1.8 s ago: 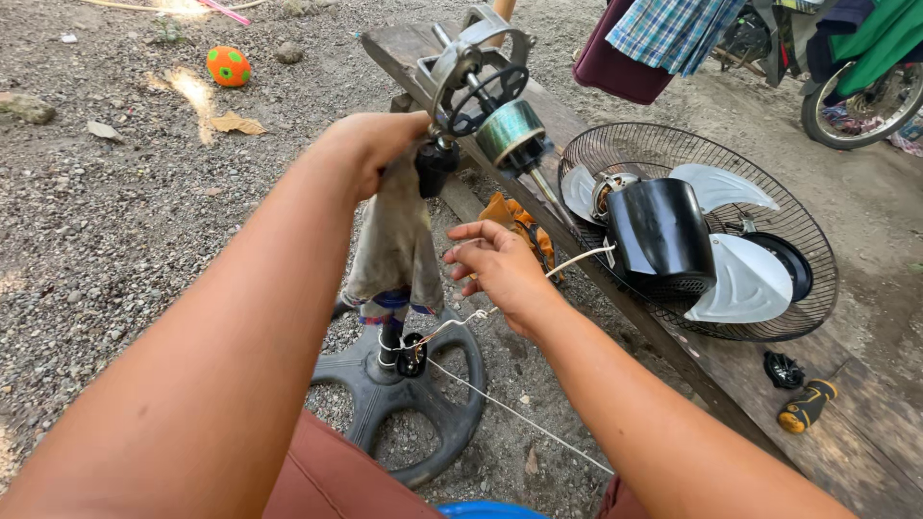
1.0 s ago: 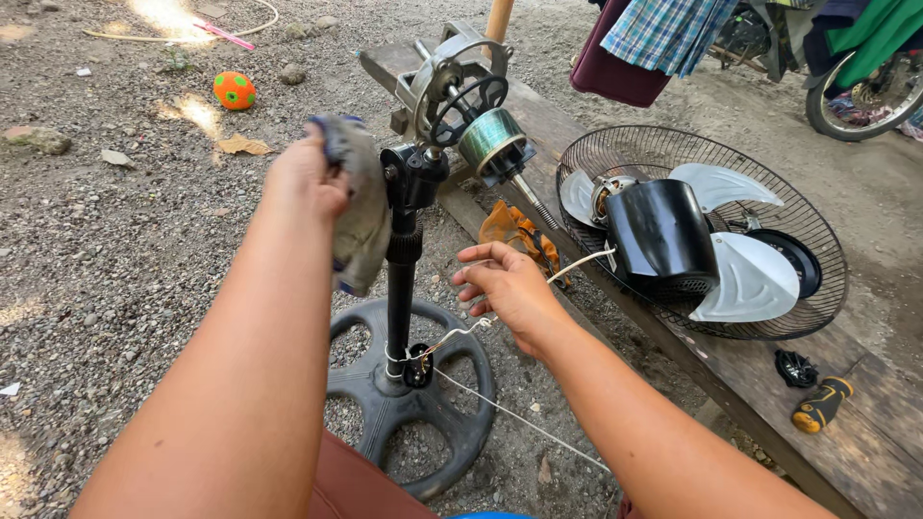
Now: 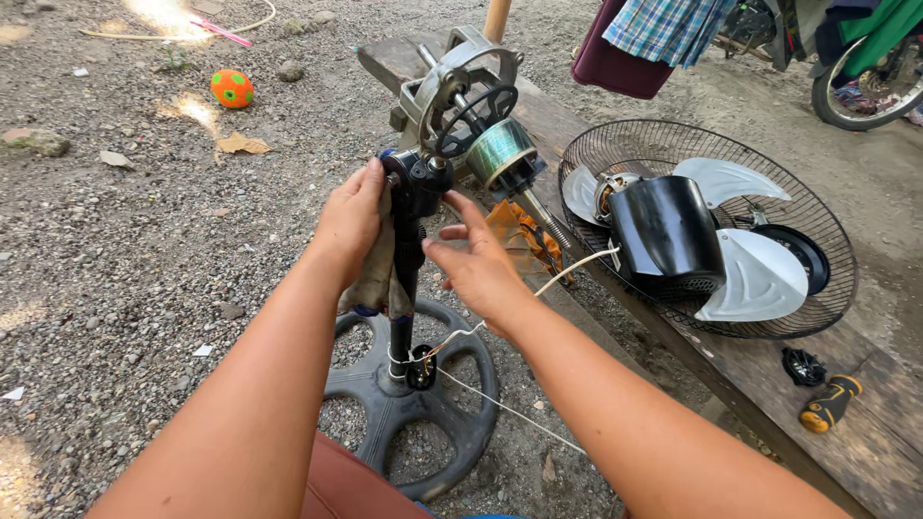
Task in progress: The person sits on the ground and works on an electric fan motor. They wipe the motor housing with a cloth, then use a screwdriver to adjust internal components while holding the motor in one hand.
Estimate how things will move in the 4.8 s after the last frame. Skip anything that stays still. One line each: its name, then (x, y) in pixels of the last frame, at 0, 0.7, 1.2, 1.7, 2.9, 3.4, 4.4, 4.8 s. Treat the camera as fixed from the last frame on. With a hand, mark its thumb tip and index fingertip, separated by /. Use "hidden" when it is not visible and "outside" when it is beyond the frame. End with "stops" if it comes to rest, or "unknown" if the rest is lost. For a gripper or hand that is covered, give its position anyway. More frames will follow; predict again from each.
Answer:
grey cloth with blue trim: (378, 259) (378, 264) (383, 233) (433, 330) (420, 299) (420, 297) (416, 290) (426, 294)
left hand: (374, 165)/(398, 171) (373, 166)/(376, 163) (333, 194)/(354, 190) (420, 245)/(432, 250) (398, 181)/(402, 163) (396, 183)/(398, 168) stops
right hand: (424, 245)/(445, 193) (424, 241)/(436, 215) (440, 255)/(454, 239) (433, 260)/(446, 227) (402, 230)/(409, 211) (400, 231)/(407, 207) (407, 247)/(418, 200) (410, 242)/(425, 196)

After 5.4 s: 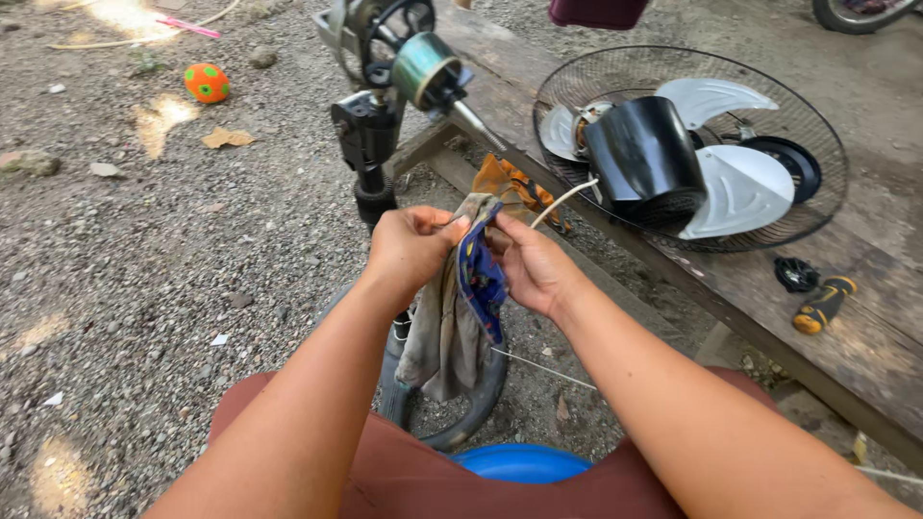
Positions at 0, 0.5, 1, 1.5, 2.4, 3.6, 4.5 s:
grey cloth with blue trim: (454, 303) (644, 244) (828, 286) hidden hidden hidden hidden
metal motor stator with copper coils: (591, 127) (591, 127) (591, 127) (591, 127) (576, 129) (603, 58) (724, 41)
black plastic motor cover: (643, 159) (643, 159) (643, 159) (643, 159) (643, 159) (651, 149) (749, 134)
left hand: (469, 221)/(462, 224) (641, 222)/(631, 177) (637, 210)/(608, 184) (589, 187)/(571, 172) (488, 208)/(479, 201) (524, 196)/(510, 192) (652, 132)/(571, 104)
right hand: (495, 214)/(470, 223) (692, 170)/(689, 160) (821, 227)/(850, 242) (622, 145)/(662, 112) (557, 138)/(620, 86) (579, 110)/(603, 39) (610, 156)/(649, 86)

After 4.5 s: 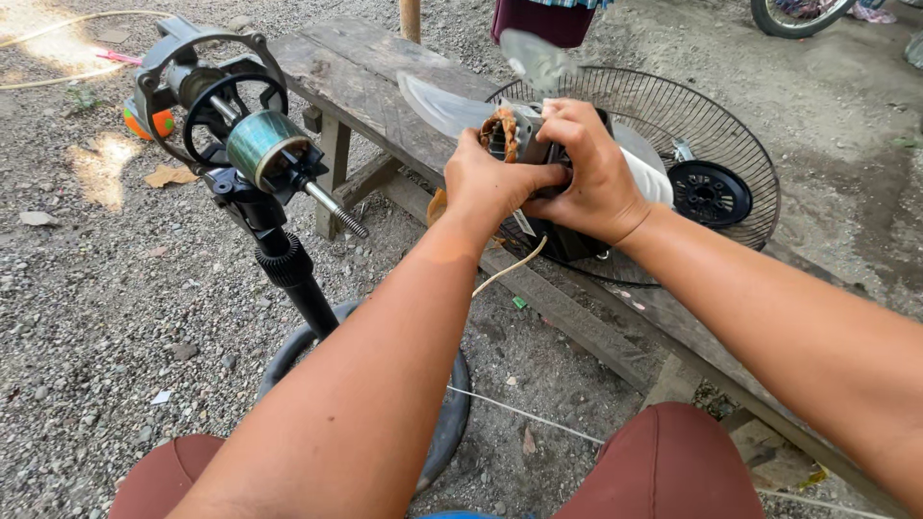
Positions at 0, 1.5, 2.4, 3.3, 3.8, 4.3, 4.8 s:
metal motor stator with copper coils: (519, 137) (420, 243) (307, 339) (218, 274) (222, 245) (183, 198) (189, 189)
black plastic motor cover: (577, 231) (519, 338) (452, 409) (398, 386) (398, 365) (348, 355) (360, 329)
motor front housing with rotor: (231, 112) (231, 112) (231, 112) (232, 114) (221, 115) (198, 102) (202, 95)
left hand: (564, 174)/(487, 143) (539, 234)/(444, 132) (218, 76)/(138, 44) (203, 78)/(189, 46) (200, 82)/(186, 51) (195, 88)/(182, 56) (213, 93)/(204, 62)
right hand: (524, 199)/(545, 133) (563, 253)/(519, 120) (397, 284)/(432, 197) (329, 230)/(396, 146) (328, 220)/(399, 126) (299, 199)/(354, 93) (291, 147)/(325, 113)

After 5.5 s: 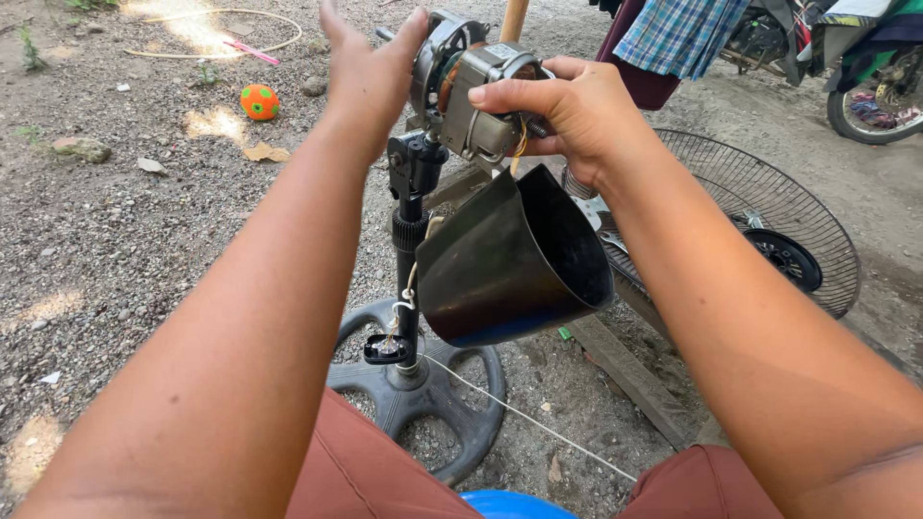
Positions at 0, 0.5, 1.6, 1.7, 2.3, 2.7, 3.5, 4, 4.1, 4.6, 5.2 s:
metal motor stator with copper coils: (490, 101) (501, 93) (471, 92) (471, 93) (470, 88) (469, 74) (477, 73) (473, 74) (474, 68) (480, 66) (473, 63)
black plastic motor cover: (512, 259) (537, 246) (498, 262) (498, 259) (493, 256) (477, 255) (487, 247) (498, 239) stops
motor front housing with rotor: (441, 61) (448, 72) (435, 66) (435, 67) (440, 67) (469, 38) (540, 57) (588, 51) (605, 46) (646, 31) (638, 12)
left hand: (421, 16)/(340, 9) (422, 26)/(429, 77) (411, 22)/(447, 59) (408, 19)/(447, 61) (491, 151)/(397, 40) (492, 121)/(425, 29) (500, 107)/(450, 37) (497, 103)/(460, 38) (496, 102)/(455, 36) (502, 94)/(465, 34) (493, 94)/(451, 41)
right hand: (485, 100)/(514, 72) (519, 55)/(493, 76) (463, 103)/(486, 81) (464, 103)/(485, 82) (457, 94)/(479, 78) (445, 86)/(495, 70) (656, 236)/(648, 247) (824, 381)/(827, 374) (826, 376)/(831, 374) (807, 365)/(835, 371) (798, 352)/(821, 360)

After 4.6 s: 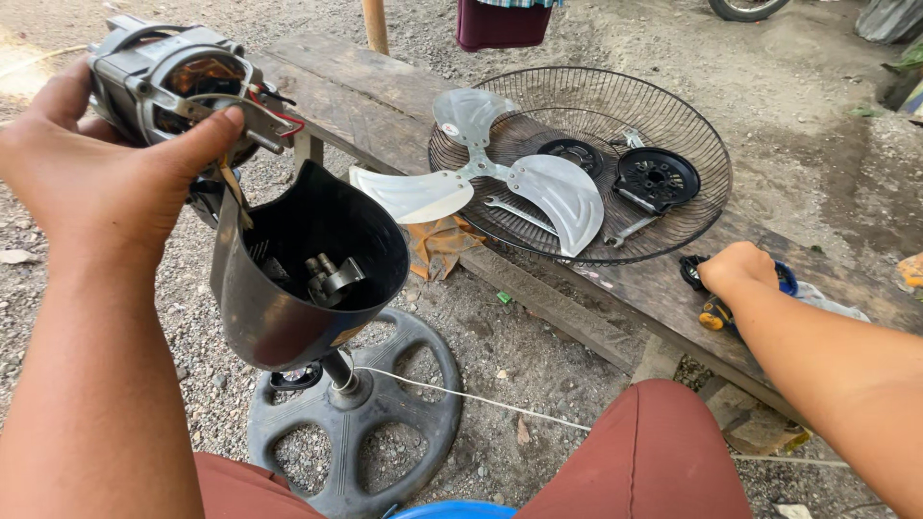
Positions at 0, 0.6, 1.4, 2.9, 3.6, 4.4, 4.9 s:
metal motor stator with copper coils: (185, 89) (173, 88) (172, 101) (222, 104) (210, 107) (193, 99) (179, 107)
black plastic motor cover: (309, 268) (302, 270) (295, 275) (295, 300) (303, 286) (299, 288) (278, 304)
black and yellow screwdriver: (715, 313) (715, 313) (715, 313) (715, 313) (715, 313) (731, 264) (485, 242)
motor front housing with rotor: (123, 55) (105, 52) (108, 65) (171, 61) (166, 60) (157, 48) (130, 56)
left hand: (226, 116)/(150, 56) (212, 119)/(137, 68) (206, 141)/(127, 71) (241, 151)/(157, 63) (230, 154)/(134, 70) (218, 150)/(138, 63) (207, 150)/(121, 68)
right hand: (704, 268)/(730, 266) (694, 260)/(715, 260) (603, 210)/(603, 211) (280, 86)/(298, 86) (488, 117)/(491, 156) (736, 261)/(730, 270) (493, 239)/(494, 231)

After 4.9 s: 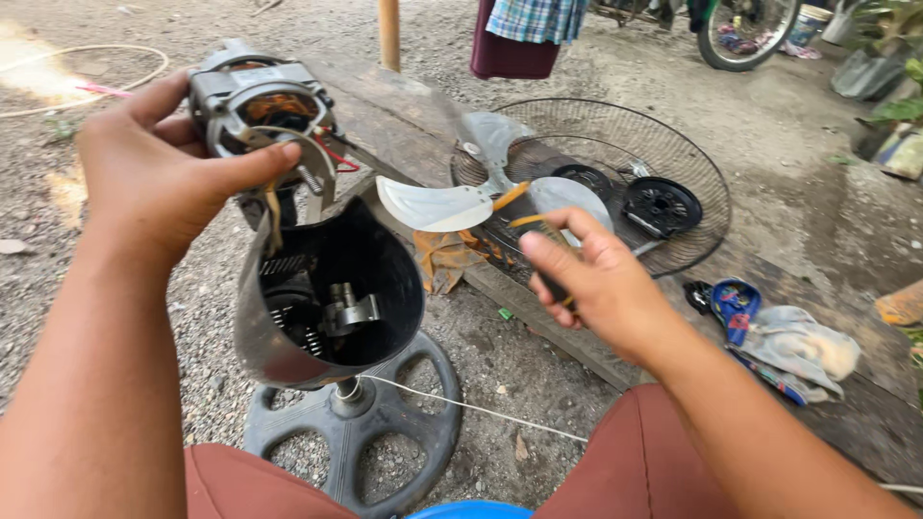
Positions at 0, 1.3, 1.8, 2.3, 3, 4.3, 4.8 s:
black and yellow screwdriver: (539, 245) (453, 242) (452, 243) (461, 243) (476, 219) (476, 244) (475, 243)
right hand: (530, 247)/(528, 242) (466, 265)/(482, 250) (462, 265)/(478, 251) (471, 271)/(488, 246) (487, 242)/(503, 211) (517, 210)/(476, 253) (512, 217)/(477, 258)

